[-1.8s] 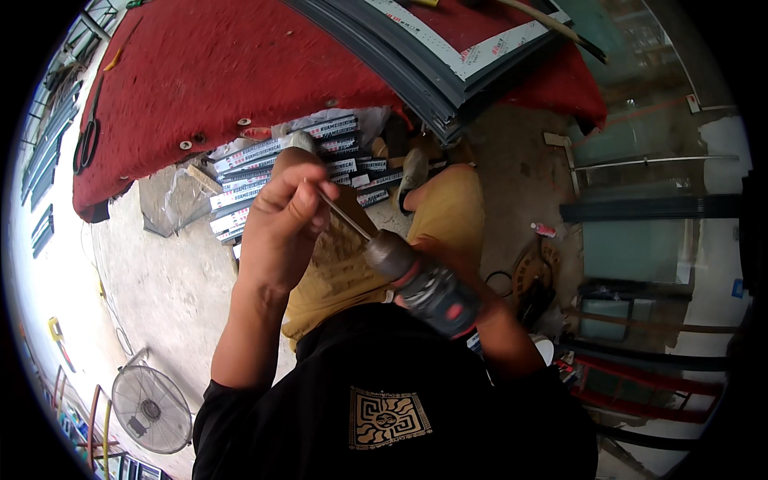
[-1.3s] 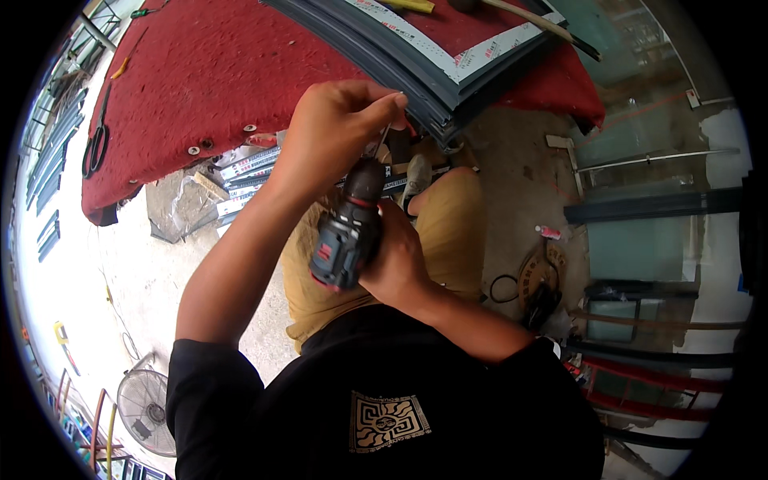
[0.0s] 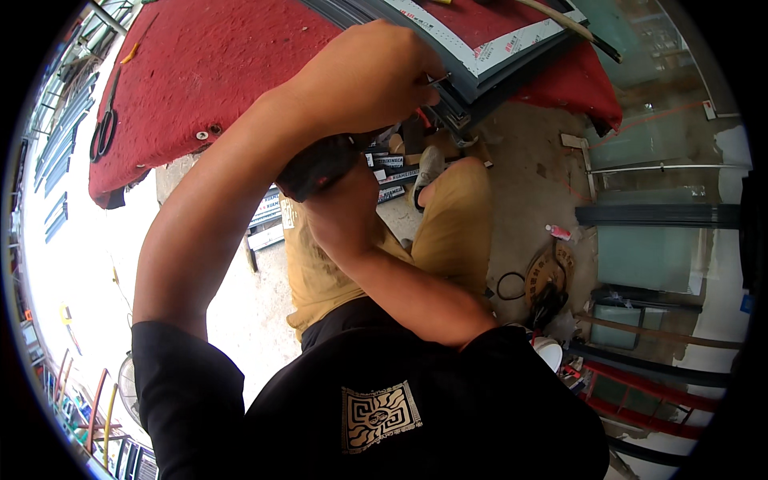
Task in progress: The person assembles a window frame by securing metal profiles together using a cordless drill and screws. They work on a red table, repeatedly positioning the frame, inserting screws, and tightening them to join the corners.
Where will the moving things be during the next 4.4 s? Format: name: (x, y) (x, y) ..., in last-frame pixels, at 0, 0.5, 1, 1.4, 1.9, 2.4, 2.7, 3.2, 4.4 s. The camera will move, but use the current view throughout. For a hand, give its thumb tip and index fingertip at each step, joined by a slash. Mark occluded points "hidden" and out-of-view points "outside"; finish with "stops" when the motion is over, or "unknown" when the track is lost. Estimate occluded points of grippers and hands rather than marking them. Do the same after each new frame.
gray and red cordless drill: (322, 163) (338, 144) (344, 149) (346, 147) (345, 149) (337, 149) (330, 150) (315, 161) (322, 161)
small metal screw: (443, 77) (450, 76) (447, 76) (449, 76) (451, 75) (445, 72) (438, 73) (420, 79) (412, 82)
left hand: (422, 91)/(433, 76) (382, 54)/(382, 45) (431, 19)/(432, 12) (425, 17)/(426, 12) (428, 19)/(427, 14) (415, 13)/(415, 5) (411, 13)/(412, 6) (410, 14)/(411, 9) (343, 119)/(342, 120)
right hand: (295, 180)/(324, 144) (298, 179)/(331, 145) (307, 186)/(334, 166) (305, 185)/(330, 163) (313, 191)/(356, 148) (313, 197)/(355, 145) (318, 197)/(346, 159) (308, 201)/(335, 164) (294, 222)/(346, 145)

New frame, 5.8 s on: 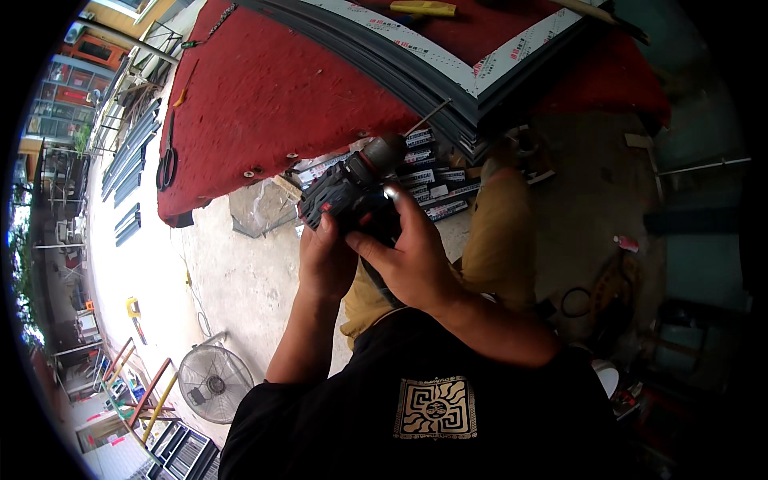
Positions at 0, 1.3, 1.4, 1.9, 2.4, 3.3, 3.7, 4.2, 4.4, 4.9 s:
gray and red cordless drill: (350, 192) (371, 190) (370, 191) (407, 253) (503, 288) (596, 207) (590, 201) (586, 197) (587, 196) (592, 202)
small metal screw: (449, 101) (472, 101) (469, 102) hidden hidden hidden hidden hidden hidden hidden
left hand: (313, 215)/(351, 183) (348, 223)/(357, 180) (344, 224)/(357, 183) (374, 365)/(378, 194) (488, 363)/(478, 145) (551, 39)/(514, 44) (538, 41)/(500, 48) (528, 27)/(501, 43) (509, 40)/(491, 43) (502, 61)/(495, 53)
right hand: (355, 237)/(378, 185) (347, 231)/(402, 163) (345, 232)/(403, 164) (413, 307)/(429, 206) (500, 335)/(496, 234) (575, 235)/(588, 213) (568, 227)/(581, 210) (560, 228)/(579, 200) (566, 223)/(581, 196) (567, 227)/(575, 212)

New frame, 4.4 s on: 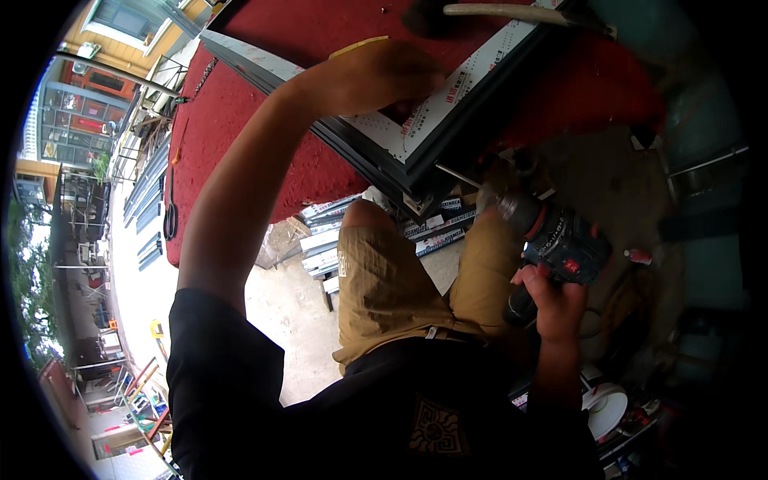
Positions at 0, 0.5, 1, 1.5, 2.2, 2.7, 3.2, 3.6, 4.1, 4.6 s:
gray and red cordless drill: (554, 238) (562, 243) (563, 246) (559, 248) (556, 254) (561, 250) (557, 253) (560, 256) (557, 254) (564, 244)
left hand: (439, 79)/(431, 82) (428, 108)/(431, 95) (467, 88)/(430, 109) (455, 83)/(421, 107) (456, 86)/(425, 110) (459, 84)/(423, 106) (456, 83)/(422, 105) (455, 83)/(423, 104) (459, 80)/(429, 103) (460, 81)/(430, 102)
right hand: (527, 271)/(548, 237) (532, 272)/(542, 255) (531, 274)/(543, 257) (525, 274)/(537, 261) (517, 275)/(529, 262) (523, 268)/(540, 249) (525, 259)/(541, 244) (529, 259)/(547, 232) (541, 246)/(559, 226) (551, 239)/(554, 215)

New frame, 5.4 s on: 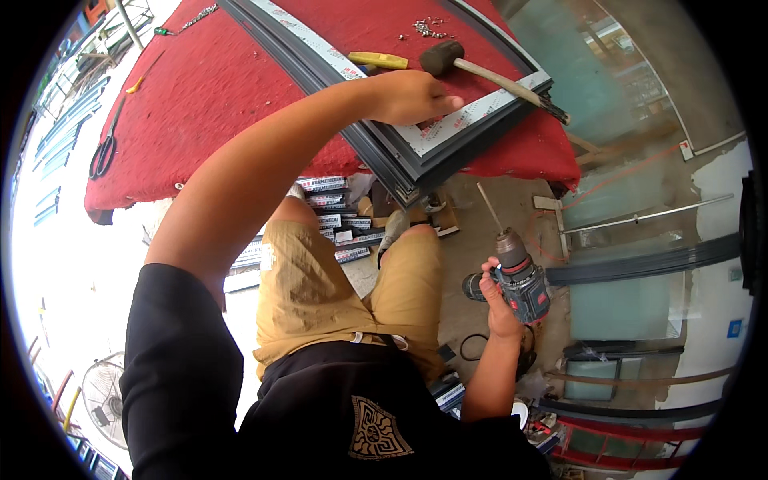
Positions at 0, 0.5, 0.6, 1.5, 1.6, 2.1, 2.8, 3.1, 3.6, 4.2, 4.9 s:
gray and red cordless drill: (520, 281) (521, 289) (521, 292) (349, 294) (336, 289) (284, 291) (296, 286) (317, 286) (319, 290) (317, 292) (311, 293)
rubber mallet with wooden handle: (485, 73) (485, 73) (485, 73) (485, 73) (485, 73) (485, 73) (481, 70) (478, 54) (439, 33) (458, 48) (519, 127)
left hand: (463, 104)/(436, 114) (371, 90)/(377, 79) (363, 103)/(369, 89) (357, 356)/(332, 262) (350, 352)/(322, 259) (311, 323)/(310, 286) (316, 321)/(321, 285) (331, 319)/(335, 285) (333, 323)/(336, 292) stops
right hand: (482, 282)/(497, 259) (480, 291)/(494, 268) (479, 293)/(494, 269) (317, 338)/(336, 271) (310, 326)/(330, 268) (457, 169)/(468, 129) (487, 82)/(493, 67) (486, 62)/(480, 48) (465, 33)/(442, 32) (484, 46)/(461, 39) (530, 151)/(536, 114)

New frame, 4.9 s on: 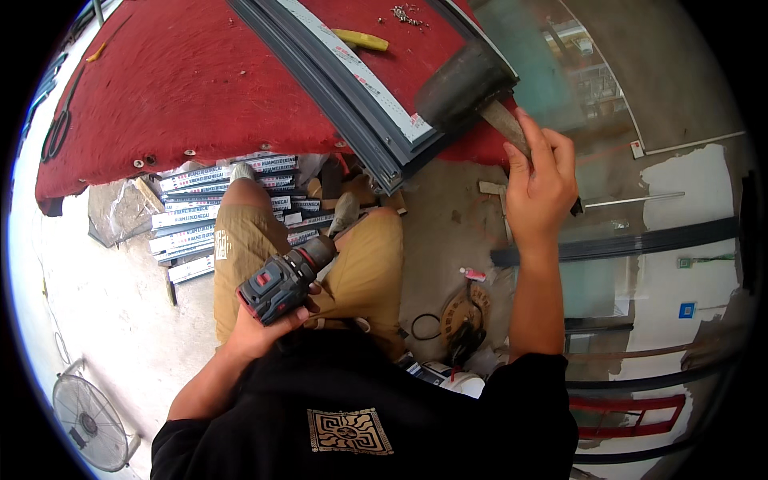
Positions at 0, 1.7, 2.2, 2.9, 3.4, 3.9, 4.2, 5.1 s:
gray and red cordless drill: (283, 280) (281, 222) (282, 228) (275, 223) (279, 216) (281, 219) (281, 216) (271, 210)
rubber mallet with wooden handle: (504, 122) (442, 52) (443, 54) (443, 55) (443, 54) (443, 54) (441, 54) (436, 55)
left hand: (306, 312)/(306, 282) (301, 257)/(309, 221) (312, 260)/(317, 236) (296, 254)/(303, 234) (299, 246)/(307, 232) (309, 251)/(314, 232) (307, 249)/(311, 229) (299, 244)/(299, 209)
right hand: (509, 144)/(521, 113) (439, 59)/(448, 51) stops

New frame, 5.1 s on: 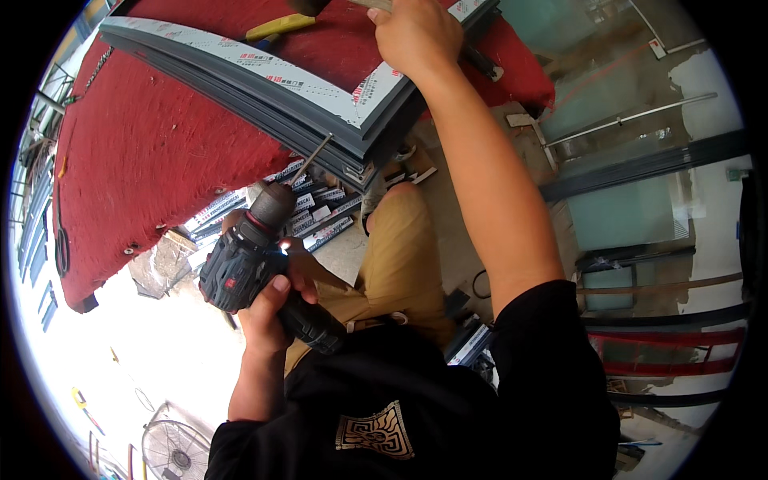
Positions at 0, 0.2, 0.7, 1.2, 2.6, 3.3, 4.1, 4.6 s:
gray and red cordless drill: (247, 256) (243, 256) (239, 250) (227, 285) (130, 188) (116, 155) (115, 162) (115, 162)
rubber mallet with wooden handle: (370, 4) (362, 2) outside (346, 1) outside (371, 2) (264, 1) (270, 6)
left hand: (281, 284)/(281, 239) (281, 285)/(278, 243) (260, 282)/(275, 244) (247, 316)/(261, 281) (134, 209)/(110, 187) (144, 161)/(135, 113) (207, 140)/(204, 113) (208, 139)/(206, 114)
right hand: (378, 11)/(384, 2) (378, 11)/(386, 3) (376, 9)/(382, 5) (378, 8)/(381, 4) (386, 16)/(391, 1) (391, 13)/outside outside (262, 53)/(249, 42)

